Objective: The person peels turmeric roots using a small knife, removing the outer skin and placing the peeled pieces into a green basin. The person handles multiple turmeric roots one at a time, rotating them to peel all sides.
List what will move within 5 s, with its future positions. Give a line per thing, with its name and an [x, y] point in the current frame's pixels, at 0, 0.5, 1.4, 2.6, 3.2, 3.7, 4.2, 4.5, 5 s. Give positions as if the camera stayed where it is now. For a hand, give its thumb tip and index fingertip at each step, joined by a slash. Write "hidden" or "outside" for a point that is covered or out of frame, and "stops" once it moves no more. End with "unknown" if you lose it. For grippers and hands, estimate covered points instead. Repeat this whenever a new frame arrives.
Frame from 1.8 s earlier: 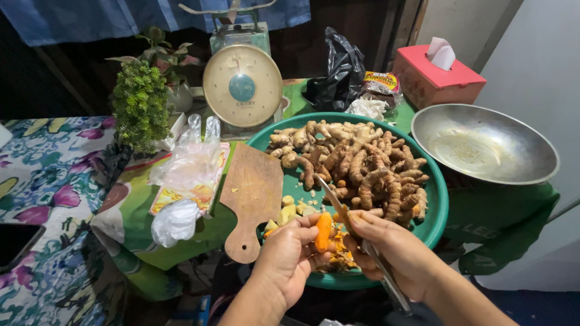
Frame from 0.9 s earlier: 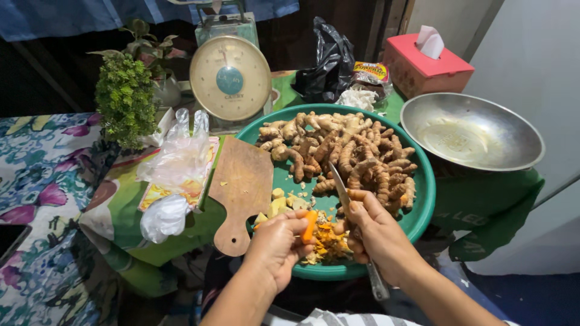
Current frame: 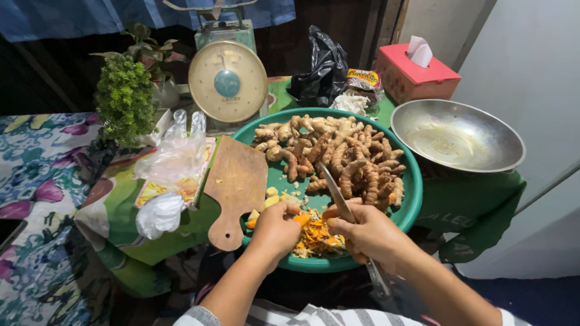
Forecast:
small steel knife: [353, 226] [375, 210] [374, 211] [369, 213] stops
peeled orange turmeric piece: hidden hidden hidden [270, 219] [291, 227] [289, 221] [294, 223] [297, 224] [302, 226]
pile of turmeric peelings: [317, 235] [326, 233] [342, 234] stops
left hand: [296, 224]/[300, 212] [292, 242]/[295, 242] [274, 226]/[281, 224] [268, 227]/[269, 217] [296, 241]/[300, 230] [300, 236]/[300, 227] [320, 214]/[327, 183] [304, 219]/[312, 209] [287, 190]/[290, 182]
right hand: [330, 221]/[323, 220] [356, 199]/[352, 204] [356, 204]/[349, 206] [349, 205]/[348, 213] [346, 205]/[341, 211] [347, 208]/[341, 208] [344, 209]/[338, 209] [344, 208]/[339, 210] [348, 212]/[342, 207]

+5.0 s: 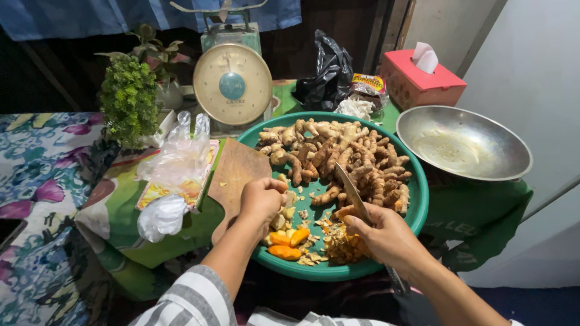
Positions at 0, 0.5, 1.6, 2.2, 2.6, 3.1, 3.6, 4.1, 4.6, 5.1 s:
small steel knife: [367, 225] [366, 225] [366, 224] [366, 225] [367, 225] [367, 225] [367, 224] [366, 224] [374, 220] [381, 225]
knobbly turmeric root: [326, 197] [326, 197] [326, 197] [326, 197] [326, 197] [326, 197] [332, 195] [318, 187] [299, 196] [295, 195]
pale yellow peeled ginger chunks: [283, 213] [286, 213] [292, 227] [299, 228] [297, 226] [265, 224] stops
left hand: [285, 198]/[288, 189] [288, 202]/[290, 197] [292, 200]/[285, 186] [294, 220]/[288, 213] [298, 217]/[290, 211] [327, 229]/[315, 200] [333, 210]/[326, 198] [309, 195]/[312, 183] [294, 201]/[297, 188] [288, 200]/[288, 193]
right hand: [347, 221]/[341, 216] [345, 220]/[340, 218] [345, 221]/[339, 217] [344, 219]/[339, 219] [345, 219]/[340, 218] [344, 221]/[339, 220] [346, 220]/[338, 218] [344, 215]/[337, 213] [366, 198]/[349, 210] [385, 188]/[361, 201]

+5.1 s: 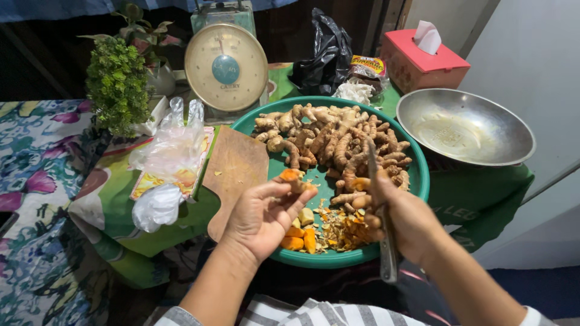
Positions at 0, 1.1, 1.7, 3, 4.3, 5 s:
small steel knife: [381, 210] [362, 226] [345, 227] [350, 238] [354, 222] [358, 219]
knobbly turmeric root: [292, 180] [298, 192] [303, 190] [309, 201] [315, 185] [323, 182]
left hand: [285, 185]/[286, 179] [294, 199]/[295, 183] [300, 200]/[302, 185] [312, 206]/[309, 193] [316, 188]/[318, 173] [325, 183]/[319, 175]
right hand: [385, 173]/[360, 186] [353, 197]/[335, 186] [331, 218]/[314, 200] [334, 214]/[320, 206] [343, 203]/[329, 192] [344, 195]/[332, 187]

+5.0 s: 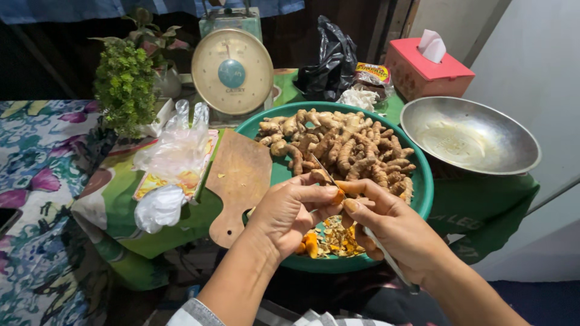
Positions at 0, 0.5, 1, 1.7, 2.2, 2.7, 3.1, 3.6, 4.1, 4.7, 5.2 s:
small steel knife: [362, 225] [378, 217] [362, 211] [338, 211] [345, 218] [346, 217] [346, 220] [342, 213] [343, 212] [344, 215] [334, 207]
knobbly turmeric root: [328, 187] [317, 183] [309, 182] [306, 182] [308, 183] [315, 189] [314, 188] [315, 185] [304, 176] [308, 178] [307, 181]
left hand: [329, 188]/[324, 179] [312, 188]/[305, 164] [306, 186]/[298, 166] [304, 190]/[300, 166] [310, 187]/[306, 167] [314, 191]/[310, 170] [310, 189]/[307, 167] [311, 188]/[306, 170] [304, 185]/[296, 160] [308, 179]/[303, 163] [304, 179]/[301, 167]
right hand: [348, 201]/[337, 191] [372, 178]/[353, 192] [361, 178]/[342, 206] [335, 208]/[318, 183] [334, 197]/[321, 190] [340, 200]/[324, 194] [341, 201]/[323, 186] [333, 194]/[321, 186] [338, 197]/[318, 181] [335, 196]/[316, 182] [329, 193]/[317, 185]

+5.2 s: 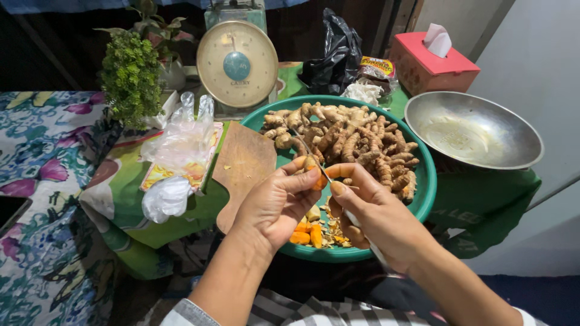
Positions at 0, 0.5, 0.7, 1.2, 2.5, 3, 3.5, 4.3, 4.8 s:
small steel knife: [342, 199] [343, 200] [343, 196] [354, 199] [343, 197] [353, 205] [348, 200] [342, 196] [339, 192]
knobbly turmeric root: [314, 174] [318, 175] [321, 177] [316, 173] [319, 176] [315, 180] [325, 185] [310, 168] [310, 168]
left hand: [311, 172]/[308, 160] [312, 174]/[310, 163] [318, 174]/[317, 165] [313, 174]/[312, 162] [315, 168]/[315, 158] [312, 171]/[315, 163] [323, 179]/[323, 167] [305, 171]/[303, 152] [310, 169]/[308, 154]
right hand: [337, 185]/[324, 177] [337, 189]/[323, 174] [340, 184]/[328, 174] [350, 180]/[334, 176] [336, 188]/[323, 175] [349, 197]/[325, 179] [343, 185]/[326, 175] [339, 193]/[322, 173] [336, 186]/[324, 177]

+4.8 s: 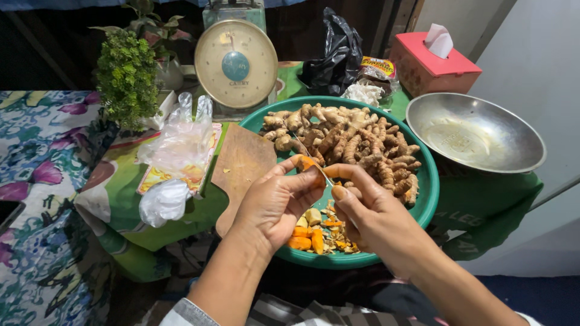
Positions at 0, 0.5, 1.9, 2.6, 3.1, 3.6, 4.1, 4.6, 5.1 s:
small steel knife: [339, 195] [340, 197] [350, 201] [407, 188] [376, 207] [341, 217] [337, 208] stops
knobbly turmeric root: [310, 170] [314, 175] [327, 186] [278, 177] [295, 195] [308, 196] [313, 197] [315, 194] [318, 198]
left hand: [310, 171]/[308, 156] [311, 175]/[307, 161] [325, 182]/[320, 172] [275, 172]/[270, 157] [291, 191]/[289, 173] [302, 198]/[299, 174] [312, 193]/[307, 176] [314, 192]/[309, 175] [316, 194]/[313, 177]
right hand: [337, 189]/[324, 180] [340, 190]/[325, 176] [343, 180]/[329, 181] [379, 176]/[379, 182] [364, 182]/[350, 197] [332, 212]/[317, 183] [331, 202]/[318, 189] [333, 202]/[323, 189] [334, 197]/[322, 187]

